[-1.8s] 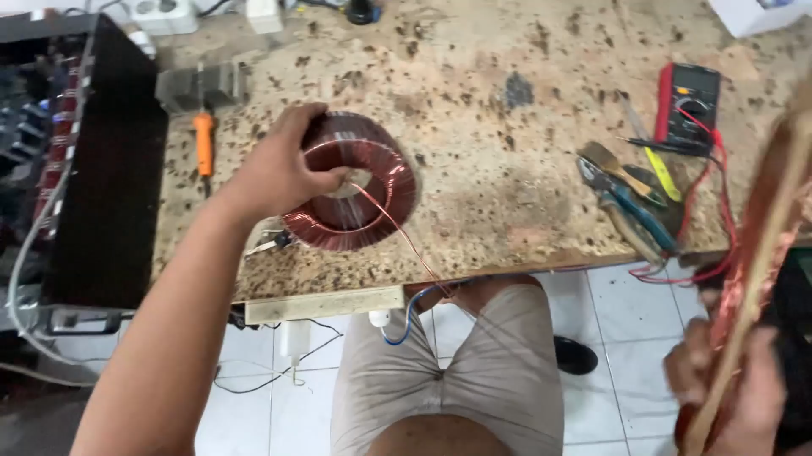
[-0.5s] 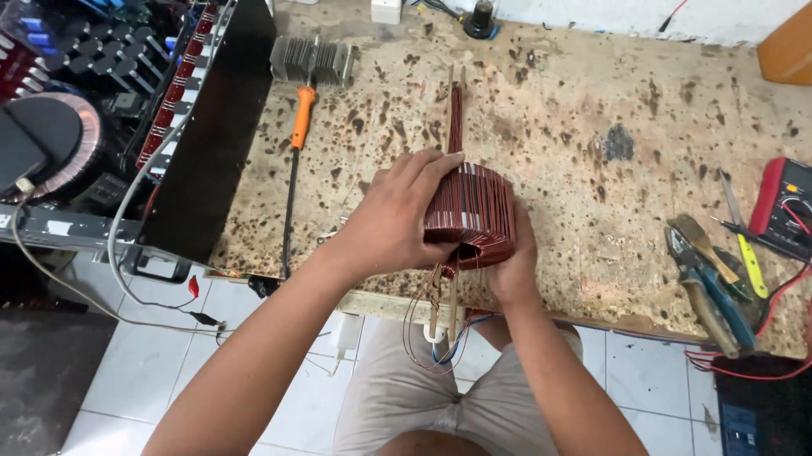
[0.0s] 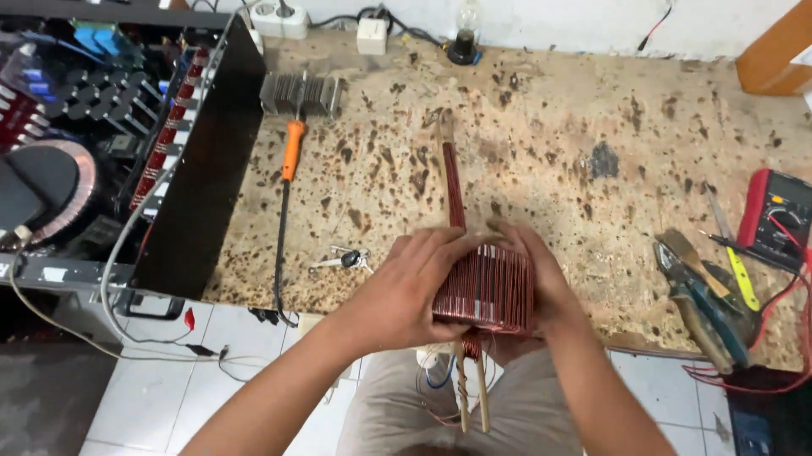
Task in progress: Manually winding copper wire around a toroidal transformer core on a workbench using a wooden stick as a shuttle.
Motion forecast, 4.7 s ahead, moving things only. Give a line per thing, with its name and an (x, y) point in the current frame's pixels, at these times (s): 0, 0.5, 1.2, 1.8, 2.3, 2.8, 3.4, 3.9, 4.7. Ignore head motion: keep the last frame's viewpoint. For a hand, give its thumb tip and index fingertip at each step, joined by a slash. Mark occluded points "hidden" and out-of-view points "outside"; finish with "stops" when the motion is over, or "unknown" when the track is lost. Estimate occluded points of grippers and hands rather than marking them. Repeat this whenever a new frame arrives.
wooden shuttle stick loaded with copper wire: (462, 266) (559, 143) (529, 185) stops
loose length of copper wire: (434, 412) (521, 203) (550, 145) (507, 76) (490, 44) (638, 207) (566, 347) (557, 360) (563, 299)
left hand: (465, 333)/(480, 236) (462, 324)/(466, 234) (455, 326)/(459, 236) (459, 325)/(465, 227) (474, 330)/(467, 235) (479, 329)/(472, 238) (476, 323)/(471, 232) (479, 330)/(473, 240) (478, 333)/(486, 235)
right hand: (521, 223)/(485, 223) (552, 138)/(564, 146) (521, 200)/(485, 221) (457, 118)/(449, 120) (492, 54)/(473, 51) (626, 106)/(593, 102) (532, 373)/(513, 353) (493, 418)/(479, 402) (449, 373)/(440, 363)

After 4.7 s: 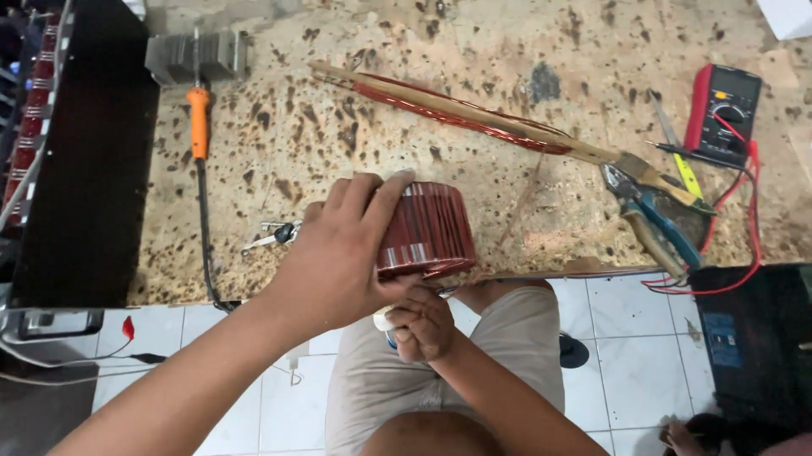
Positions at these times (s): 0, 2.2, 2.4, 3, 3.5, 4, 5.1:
copper-wound toroidal transformer core: (419, 231) (413, 224) (409, 227) (379, 233) (382, 224) stops
wooden shuttle stick loaded with copper wire: (462, 114) hidden (401, 293) (368, 149) (459, 92) stops
loose length of copper wire: (507, 234) hidden (328, 333) (386, 358) (435, 124) (443, 14) outside
left hand: (418, 285)/(407, 179) (411, 259)/(391, 154) (402, 273)/(393, 162) (370, 276)/(352, 168) (375, 271)/(348, 165) (382, 268)/(338, 172) (389, 263)/(358, 154)

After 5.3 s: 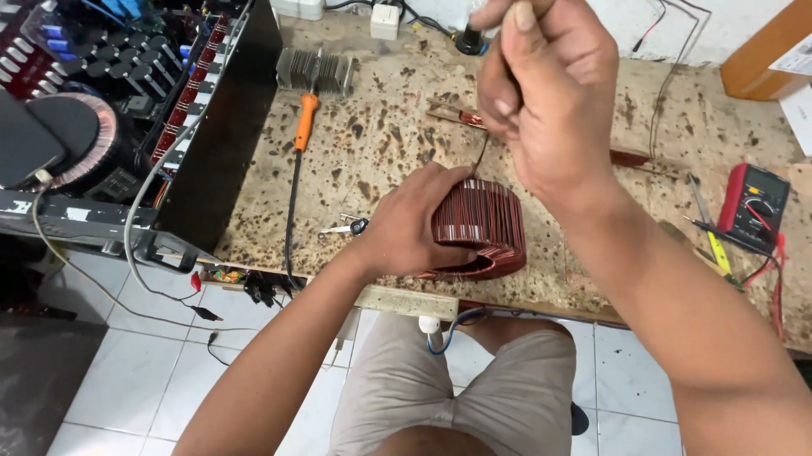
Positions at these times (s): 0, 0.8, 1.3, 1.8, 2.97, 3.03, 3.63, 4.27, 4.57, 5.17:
copper-wound toroidal transformer core: (475, 228) (471, 230) (474, 224) (483, 224) (466, 220) (466, 218) (455, 207) (474, 215) (461, 226) (454, 225)
wooden shuttle stick loaded with copper wire: (609, 155) (609, 155) (609, 155) (609, 155) (714, 161) (718, 161) (674, 321) (540, 91) stops
loose length of copper wire: (520, 6) (550, 277) (530, 219) (610, 268) (645, 302) (647, 304) (482, 355) (505, 279) stops
left hand: (474, 260)/(470, 171) (477, 261)/(461, 176) (464, 267)/(466, 178) (473, 269)/(462, 178) (475, 241)/(458, 153) (474, 238)/(459, 153) (458, 197)/(436, 139) (464, 246)/(455, 155) (445, 262)/(442, 168) (432, 262)/(429, 170)
right hand: (516, 15)/(483, 30) (524, 317)/(500, 311) (469, 327)/(456, 318) (448, 319)/(438, 314) unknown

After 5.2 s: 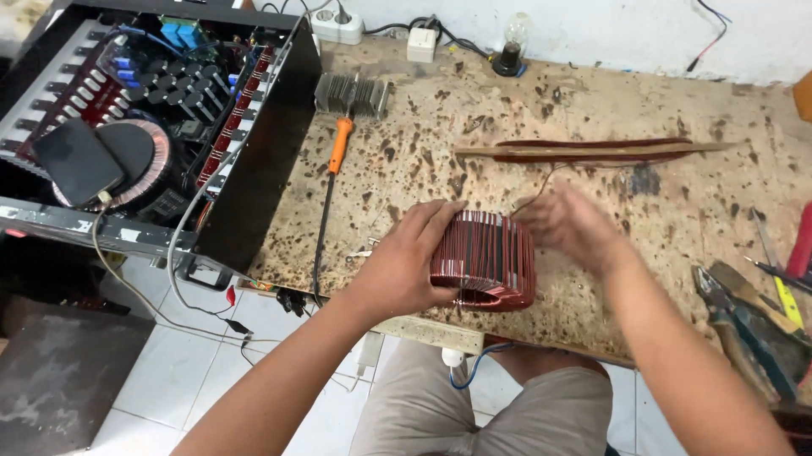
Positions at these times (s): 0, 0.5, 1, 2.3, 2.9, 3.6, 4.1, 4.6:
copper-wound toroidal transformer core: (480, 260) (480, 259) (489, 259) (492, 302) (485, 249) (492, 255) (494, 254) (500, 254)
loose length of copper wire: (539, 190) (525, 101) (504, 82) (564, 182) (552, 299) (526, 328) (489, 330) (504, 310)
left hand: (455, 296)/(456, 203) (465, 294)/(461, 201) (476, 297)/(466, 211) (485, 328)/(473, 246) (483, 286)/(451, 193) (487, 292)/(473, 204) (478, 287)/(480, 204) (490, 299)/(482, 205)
right hand: (554, 176)/(522, 203) (482, 115)/(469, 119) (466, 180)/(456, 179) (509, 244)/(492, 240) (499, 339)/(476, 332) (454, 374)/(461, 381) (442, 340)/(450, 343) (436, 327)/(435, 316)

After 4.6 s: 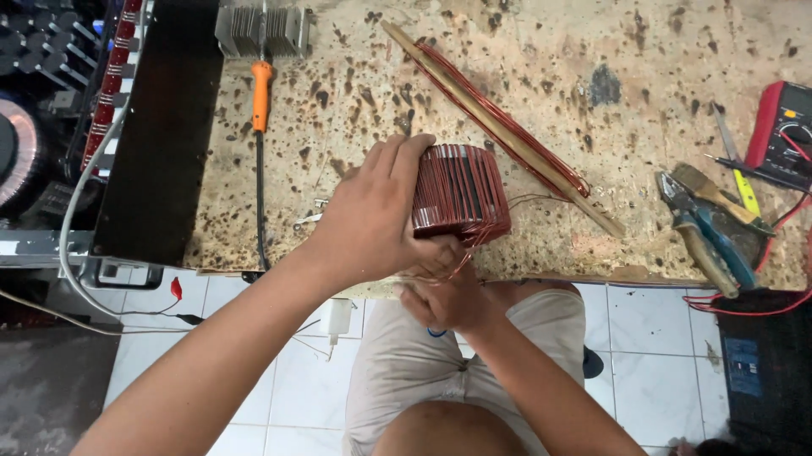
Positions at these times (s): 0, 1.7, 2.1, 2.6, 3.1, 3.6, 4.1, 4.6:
copper-wound toroidal transformer core: (454, 195) (425, 170) (406, 161) (405, 161) (391, 161) (409, 166) (440, 175) (444, 191)
wooden shuttle stick loaded with copper wire: (501, 127) outside outside outside outside outside (667, 384) (525, 338)
loose length of copper wire: (469, 253) (624, 295) (615, 281) (561, 260) (558, 263) (577, 291) (508, 315) (454, 334)
left hand: (451, 245)/(426, 142) (425, 152)/(400, 101) (408, 130)/(402, 86) (410, 134)/(396, 92) (388, 137)/(379, 81) (407, 144)/(395, 90) (446, 177)/(426, 106) (454, 215)/(428, 112)
right hand: (401, 284)/(399, 272) outside outside outside outside outside unknown

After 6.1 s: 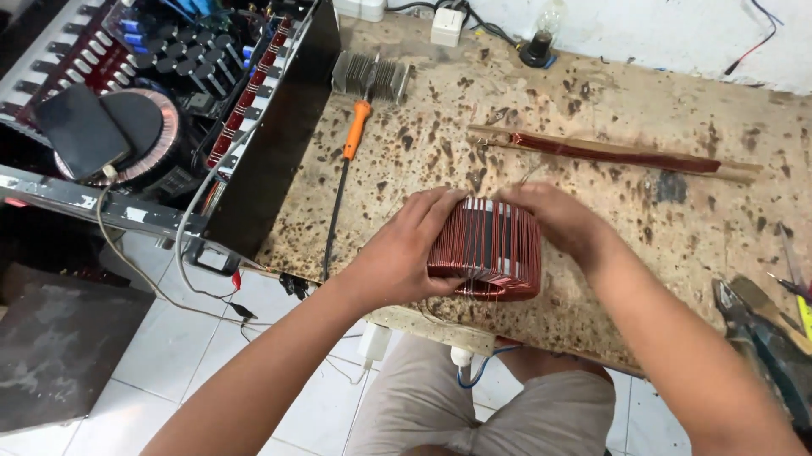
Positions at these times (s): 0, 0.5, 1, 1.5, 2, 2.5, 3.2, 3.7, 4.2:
copper-wound toroidal transformer core: (482, 248) (483, 250) (495, 250) (508, 251) (506, 255) (502, 257) (504, 316) (500, 313) (503, 269)
loose length of copper wire: (527, 175) (600, 95) (567, 55) (569, 2) (630, 132) (589, 142) (681, 267) (676, 262) (619, 166)
left hand: (460, 285)/(463, 187) (460, 284)/(462, 192) (492, 241)/(490, 194) (501, 288)/(506, 196) (503, 284)/(509, 198) (502, 281)/(509, 195) (501, 393)/(500, 296) (507, 382)/(512, 310) (499, 308)/(499, 216)
right hand: (530, 165)/(508, 187) (521, 213)/(512, 216) (491, 94)/(479, 99) (557, 8)/(537, 13) (595, 150)/(558, 130) (533, 173)/(522, 164) (576, 287)/(566, 265) (571, 292)/(565, 275) (555, 210)/(531, 194)

